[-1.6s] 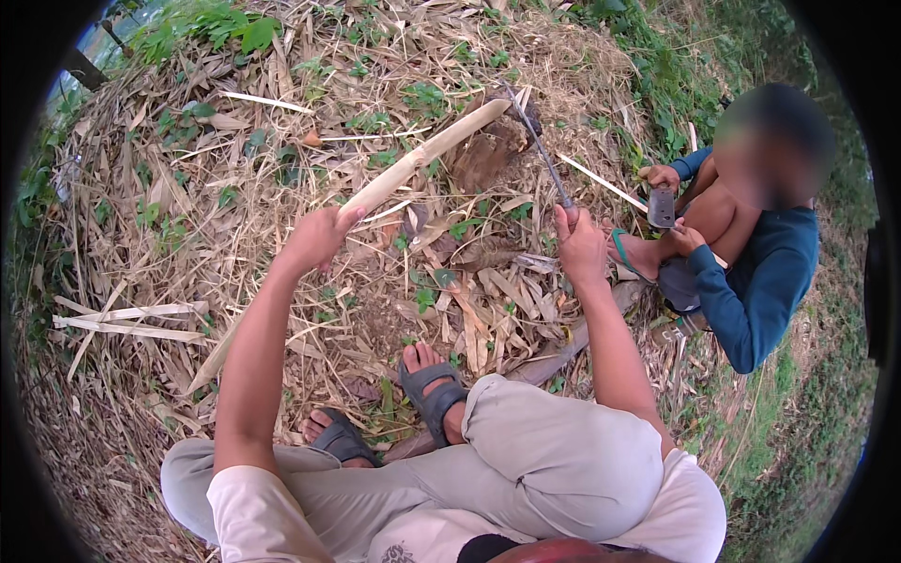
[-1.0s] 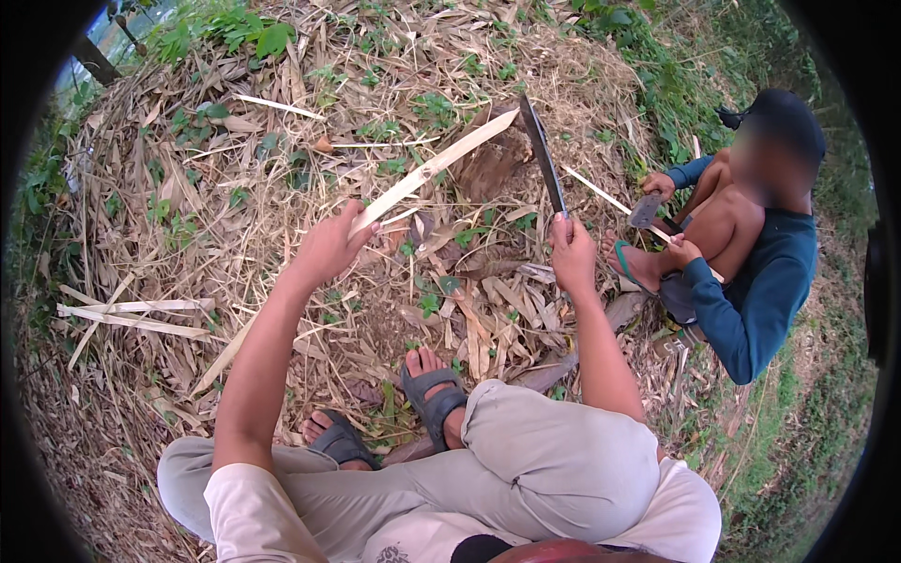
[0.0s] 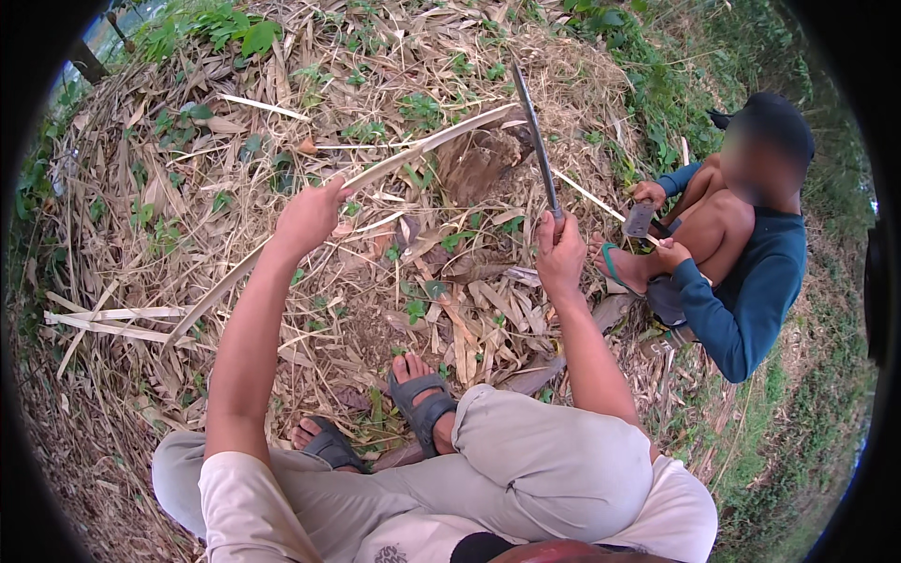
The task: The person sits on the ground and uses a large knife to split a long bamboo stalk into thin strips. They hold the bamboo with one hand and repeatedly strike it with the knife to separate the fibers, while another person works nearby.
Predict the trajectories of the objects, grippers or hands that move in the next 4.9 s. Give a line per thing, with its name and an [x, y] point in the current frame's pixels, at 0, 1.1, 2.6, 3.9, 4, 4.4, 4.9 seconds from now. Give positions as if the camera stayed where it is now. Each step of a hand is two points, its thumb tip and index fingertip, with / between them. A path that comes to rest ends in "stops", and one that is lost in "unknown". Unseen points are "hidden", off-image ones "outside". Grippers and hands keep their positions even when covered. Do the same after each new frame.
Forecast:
large knife with wooden handle: [543, 162] [537, 135] [594, 115] [556, 126] [620, 121] [527, 156] [505, 196]
right hand: [543, 215]/[551, 224] [547, 176]/[556, 198] [583, 169]/[576, 186] [554, 179]/[560, 205] [577, 174]/[574, 191] [531, 188]/[540, 212] [509, 251]/[509, 258]

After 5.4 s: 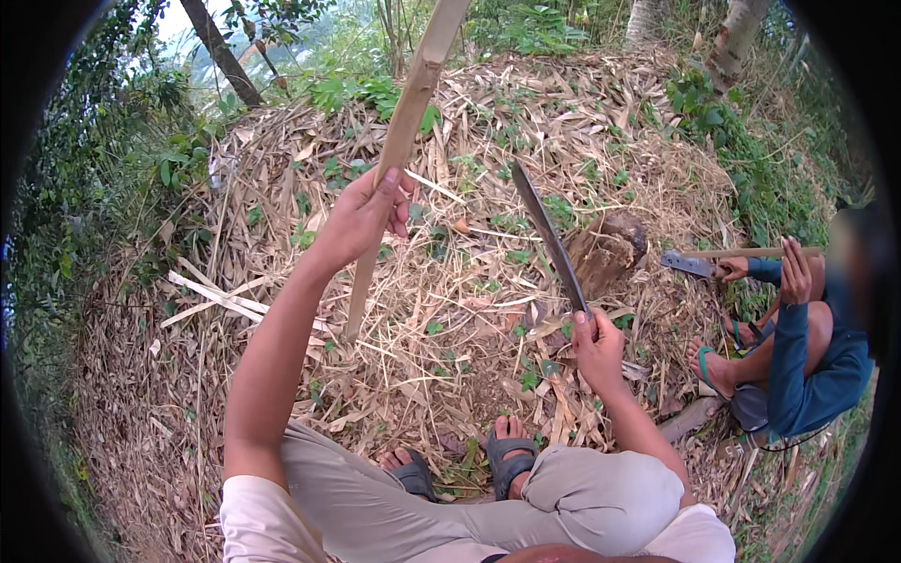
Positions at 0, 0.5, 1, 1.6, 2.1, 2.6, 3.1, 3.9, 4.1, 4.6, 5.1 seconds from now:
large knife with wooden handle: [562, 262] hidden hidden hidden hidden hidden [53, 199] [112, 291] [119, 301] [134, 300] [143, 332]
long wide bamboo strip: [394, 155] [315, 149] [253, 199] [223, 247] [36, 337] [48, 356] [78, 339] [118, 340] [132, 349] [144, 343] [154, 369]
left hand: [395, 170]/[410, 190] [314, 219]/[337, 231] [270, 261]/[291, 277] [255, 306]/[282, 310] [215, 339]/[198, 311] unknown
right hand: [577, 315]/[576, 322] outside [103, 45]/[162, 71] unknown

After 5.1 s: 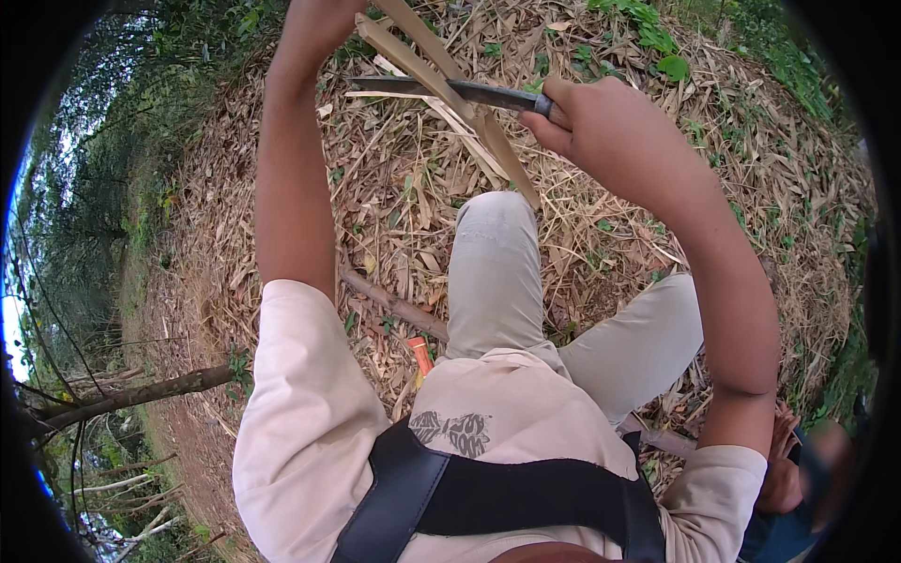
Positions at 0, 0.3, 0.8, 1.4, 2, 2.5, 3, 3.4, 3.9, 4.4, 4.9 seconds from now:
large knife with wooden handle: [493, 94] [510, 95] [504, 98] [499, 86] [496, 100] [502, 116] [519, 131] [524, 123] [536, 128] [547, 182] [531, 169]
long wide bamboo strip: [483, 121] [491, 118] [483, 119] [485, 108] [476, 119] [468, 103] [477, 95] [504, 112] [513, 106] [506, 135] [476, 104]
left hand: outside [443, 38]/[432, 38] [436, 76]/[435, 36] outside [436, 33]/[426, 44] [393, 47]/[399, 59] [453, 46]/[451, 57] [359, 66]/[417, 62] [500, 36]/[489, 39] [472, 63]/[470, 52] [460, 41]/[467, 51]
right hand: [532, 116]/[568, 118] [549, 114]/[581, 116] [537, 116]/[574, 120] [535, 106]/[569, 110] [522, 114]/[552, 116] [517, 161]/[554, 167] [538, 208]/[545, 198] [553, 214]/[560, 201] [576, 199]/[587, 192] [578, 171]/[586, 172] [535, 211]/[551, 212]

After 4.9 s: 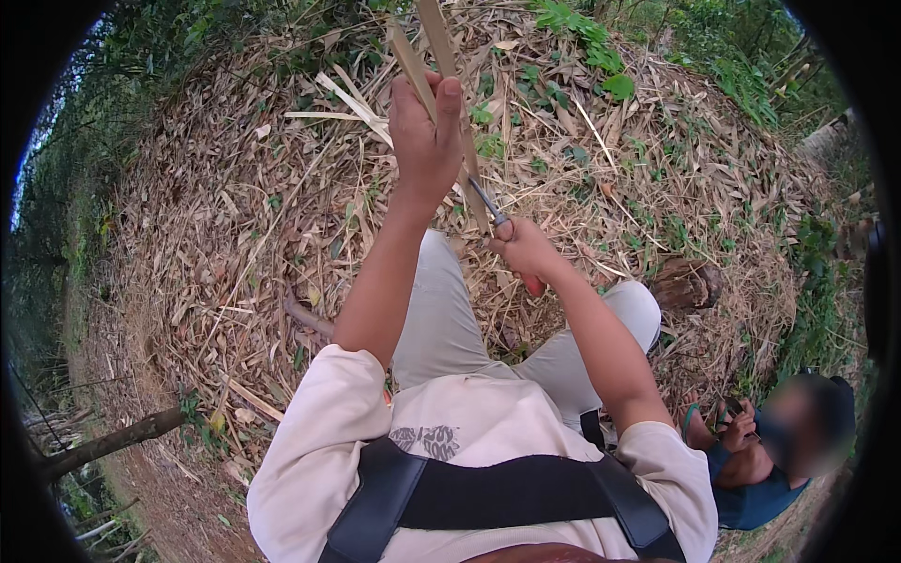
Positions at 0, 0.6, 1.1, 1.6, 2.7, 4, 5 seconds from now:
large knife with wooden handle: [487, 201] [491, 227] [485, 225] [490, 235] [484, 241] [480, 279] [480, 279]
long wide bamboo strip: [453, 148] [458, 181] [449, 188] [447, 197] [362, 172] [267, 212] [310, 184]
long thin bamboo strip: hidden hidden hidden [471, 130] [404, 103] [564, 141] [539, 50]
left hand: [447, 79]/[445, 87] [436, 128]/[446, 145] [398, 124]/[422, 138] [382, 135]/[409, 144] [203, 120]/[264, 118] [190, 272]/[214, 234] [207, 232]/[235, 207]
right hand: [491, 244]/[508, 244] [505, 263]/[509, 259] [501, 262]/[500, 257] [498, 254]/[492, 276] [483, 267]/[482, 270] [496, 216]/[491, 214] [485, 163]/[487, 185]

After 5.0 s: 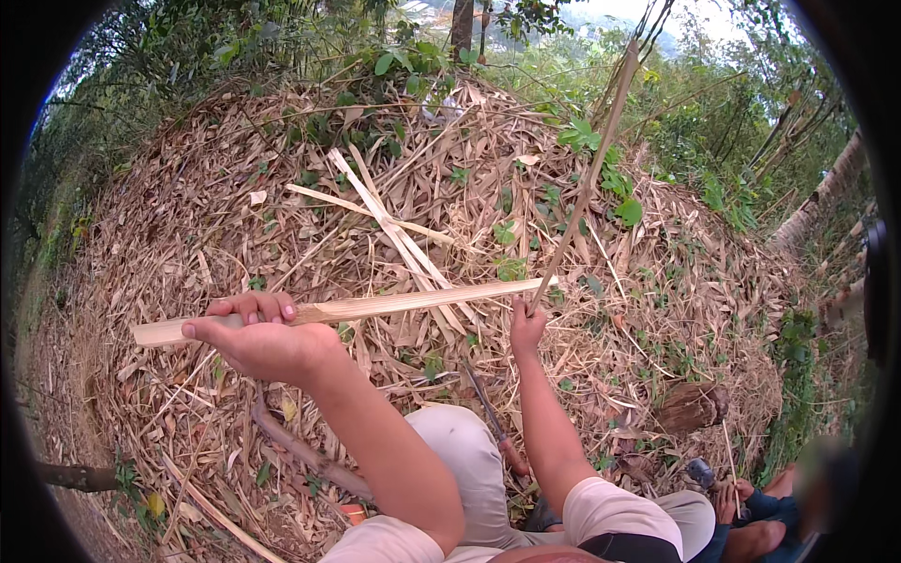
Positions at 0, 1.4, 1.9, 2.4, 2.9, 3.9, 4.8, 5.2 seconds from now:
long wide bamboo strip: [352, 307] [369, 320] [368, 315] [345, 332] [353, 321] [436, 291] [567, 272] [594, 322]
long thin bamboo strip: [591, 176] [501, 183] [352, 259] [577, 184] [675, 223] [629, 313] stops
left hand: [182, 335]/[230, 309] [152, 375]/[197, 339] [154, 393]/[192, 343] [145, 392]/[187, 352] [148, 390]/[197, 353] [207, 291]/[278, 261] [412, 205]/[358, 164] [501, 333]/[466, 327]
right hand: [515, 296]/[514, 320] [484, 316]/[486, 331] [458, 340]/[461, 350] [514, 296]/[509, 312] [554, 306]/[536, 329] [599, 329]/[603, 287] [650, 322]/[657, 335] [670, 317]/[680, 322]

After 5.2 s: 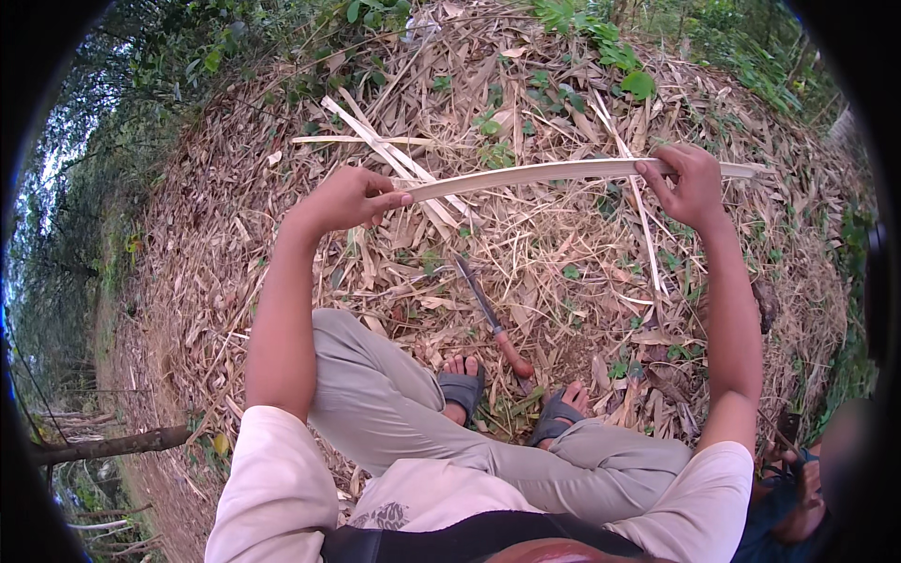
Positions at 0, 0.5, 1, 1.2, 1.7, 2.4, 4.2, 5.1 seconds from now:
large knife with wooden handle: [493, 318] [493, 318] [487, 307] [495, 298] [550, 231] [535, 176] [762, 338] [778, 341]
long wide bamboo strip: [521, 175] [385, 135] [374, 122] [379, 114] [393, 123] [394, 96] [827, 313] hidden
left hand: [410, 203]/[390, 206] [393, 147]/[401, 162] [369, 135]/[398, 130] [376, 138]/[406, 133] [397, 141]/[417, 144] [431, 110]/[442, 106] unknown
right hand: [639, 161]/[666, 171] [536, 286]/[541, 276] [495, 346]/[506, 330] [499, 325]/[506, 323] [564, 265]/[578, 263] [499, 221]/[518, 219] [733, 352]/[732, 356] [751, 358]/[758, 352]

